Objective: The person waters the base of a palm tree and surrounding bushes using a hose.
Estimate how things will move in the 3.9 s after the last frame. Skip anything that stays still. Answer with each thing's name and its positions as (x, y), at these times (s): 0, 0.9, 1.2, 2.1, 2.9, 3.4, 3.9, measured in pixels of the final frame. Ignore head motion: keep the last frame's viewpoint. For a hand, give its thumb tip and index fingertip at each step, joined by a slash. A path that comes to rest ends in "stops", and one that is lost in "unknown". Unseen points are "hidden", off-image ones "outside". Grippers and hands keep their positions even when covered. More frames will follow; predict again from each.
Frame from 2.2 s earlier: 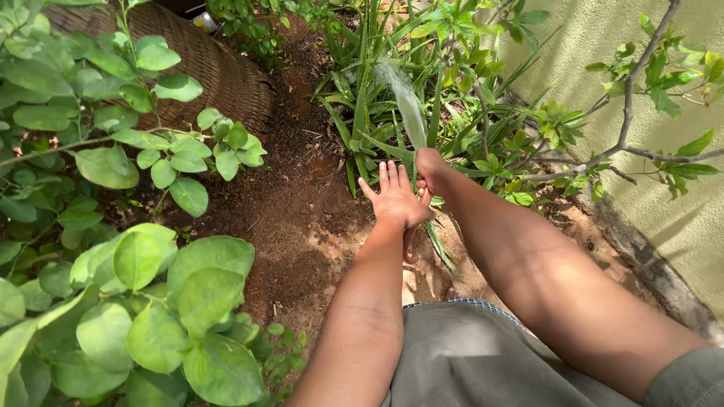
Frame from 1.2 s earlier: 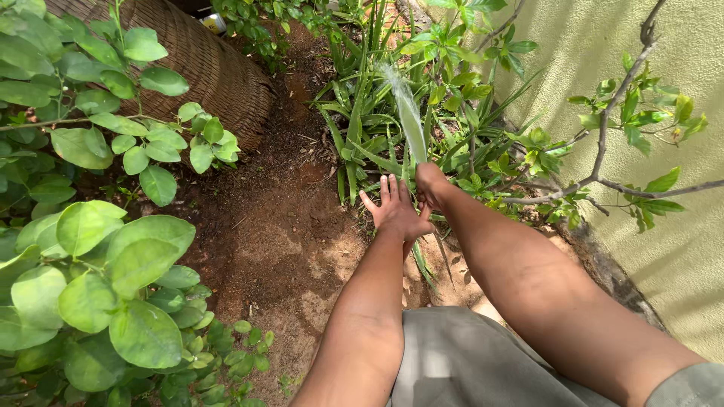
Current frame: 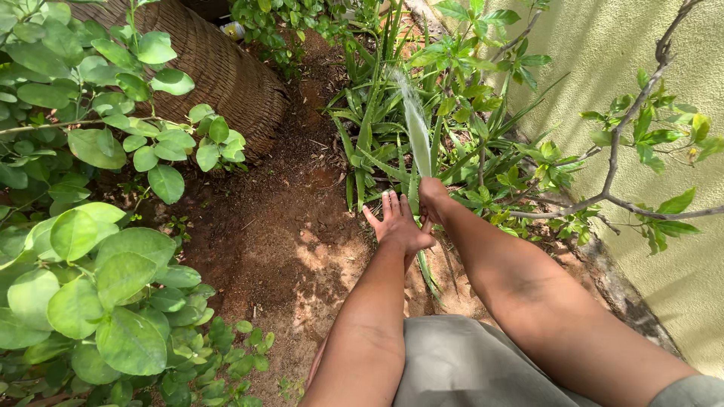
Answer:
reddish-orange garden hose: (427, 226) (421, 229) (422, 231) (426, 235) (422, 221) (418, 220) (407, 173)
left hand: (430, 246)/(401, 196) (428, 252)/(400, 202) (428, 251)/(402, 204) (430, 253)/(401, 207) (433, 239)/(420, 220) (414, 258)/(383, 224) (371, 189)/(346, 170)
right hand: (425, 186)/(418, 194) (413, 189)/(409, 197) (414, 192)/(410, 200) (423, 198)/(418, 200) (423, 178)/(419, 186) (444, 124)/(441, 129) (490, 93)/(494, 97)

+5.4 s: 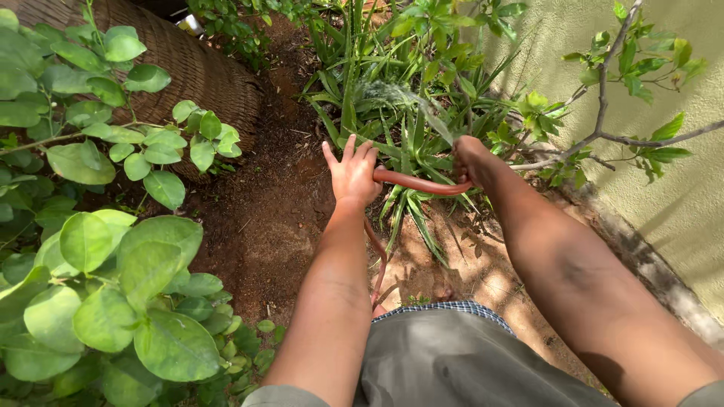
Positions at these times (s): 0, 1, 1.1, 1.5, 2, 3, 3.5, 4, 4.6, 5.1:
reddish-orange garden hose: (398, 180) (422, 174) (423, 177) (419, 177) (408, 179) (404, 184) (405, 185) (408, 188) stops
left hand: (376, 177)/(373, 150) (395, 177)/(370, 141) (399, 172)/(372, 144) (398, 164)/(372, 155) (390, 167)/(365, 154) (386, 176)/(367, 162) (388, 202)/(372, 159) (385, 204)/(378, 164) (389, 209)/(379, 168) (387, 211)/(377, 173)
right hand: (458, 149)/(457, 154) (469, 140)/(468, 144) (470, 141)/(469, 146) (468, 138)/(466, 143) (457, 141)/(457, 145) (450, 141)/(450, 147) (454, 135)/(453, 141) (455, 133)/(455, 140) (455, 130)/(456, 137) (452, 133)/(451, 139)

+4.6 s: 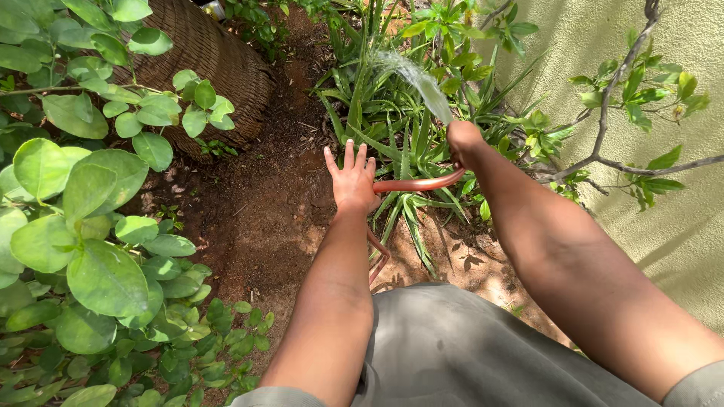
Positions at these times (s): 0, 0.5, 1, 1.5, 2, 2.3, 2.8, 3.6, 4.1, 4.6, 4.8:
reddish-orange garden hose: (396, 185) (394, 188) (393, 192) (394, 192) (393, 192) (392, 182) (391, 159) (393, 183) (402, 185) (379, 199) (376, 191)
left hand: (375, 201)/(371, 160) (373, 203)/(368, 164) (372, 207)/(370, 169) (372, 208)/(367, 178) (371, 206)/(365, 177) (369, 197)/(362, 158) (381, 156)/(358, 152) (372, 195)/(373, 169) (405, 203)/(397, 194) (406, 127)/(387, 87) (405, 121)/(396, 94)
right hand: (451, 133)/(452, 139) (448, 134)/(446, 141) (447, 139)/(442, 145) (449, 136)/(445, 143) (449, 133)/(447, 140) (450, 128)/(450, 133) (450, 118)/(446, 124) (447, 137)/(445, 142) (443, 119)/(442, 124) (440, 105)/(422, 123) (425, 123)/(402, 144)

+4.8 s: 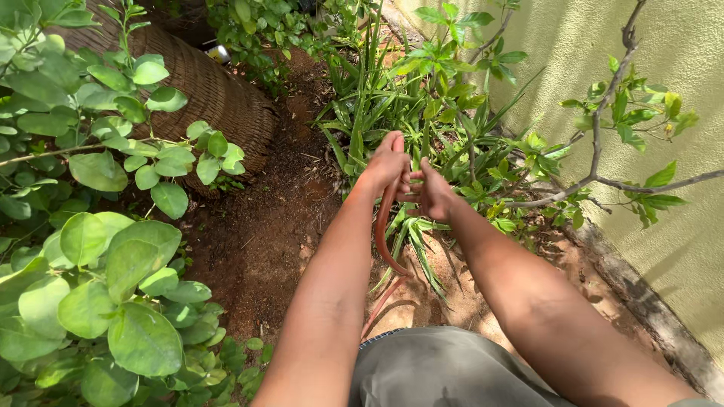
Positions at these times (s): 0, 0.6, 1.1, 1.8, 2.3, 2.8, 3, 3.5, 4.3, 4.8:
reddish-orange garden hose: (381, 224) (387, 272) (394, 258) (390, 253) (395, 243) (400, 239) (402, 241) (400, 243) (393, 250) (396, 253)
left hand: (406, 156)/(396, 131) (380, 157)/(364, 161) (385, 151)/(366, 155) (379, 165)/(364, 164) (384, 157)/(370, 157) (387, 154)/(375, 157) (388, 155)/(377, 158) (384, 157)/(372, 156) (376, 158)/(363, 159) (383, 161)/(372, 158)
right hand: (424, 156)/(404, 176) (405, 163)/(382, 184) (395, 170)/(381, 187) (392, 182)/(376, 203) (403, 171)/(382, 197) (409, 166)/(389, 195) (411, 167)/(389, 194) (407, 166)/(382, 189) (398, 172)/(372, 189) (404, 173)/(375, 188)

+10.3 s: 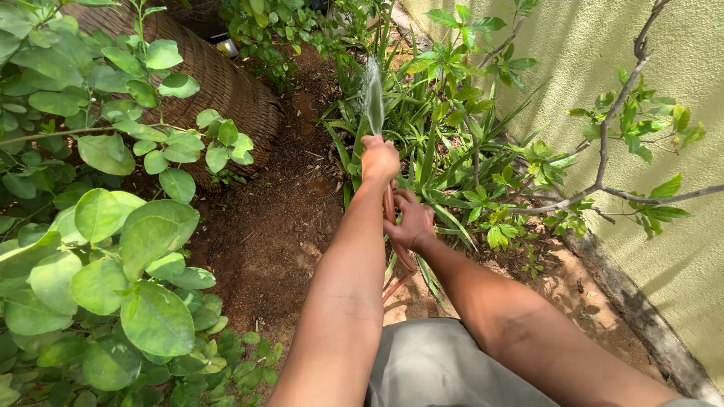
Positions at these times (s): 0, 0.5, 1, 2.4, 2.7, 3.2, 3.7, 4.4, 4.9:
left hand: (388, 143)/(375, 144) (388, 145)/(373, 143) (386, 154)/(369, 152) (385, 152)/(375, 153) (382, 156)/(372, 151) (383, 157)/(376, 149) stops
right hand: (379, 218)/(393, 199) (367, 212)/(413, 175) (370, 216)/(408, 178) (384, 223)/(402, 178) (389, 226)/(402, 180) (386, 225)/(402, 180) (383, 229)/(399, 187) (384, 229)/(398, 187) (385, 231)/(405, 188)

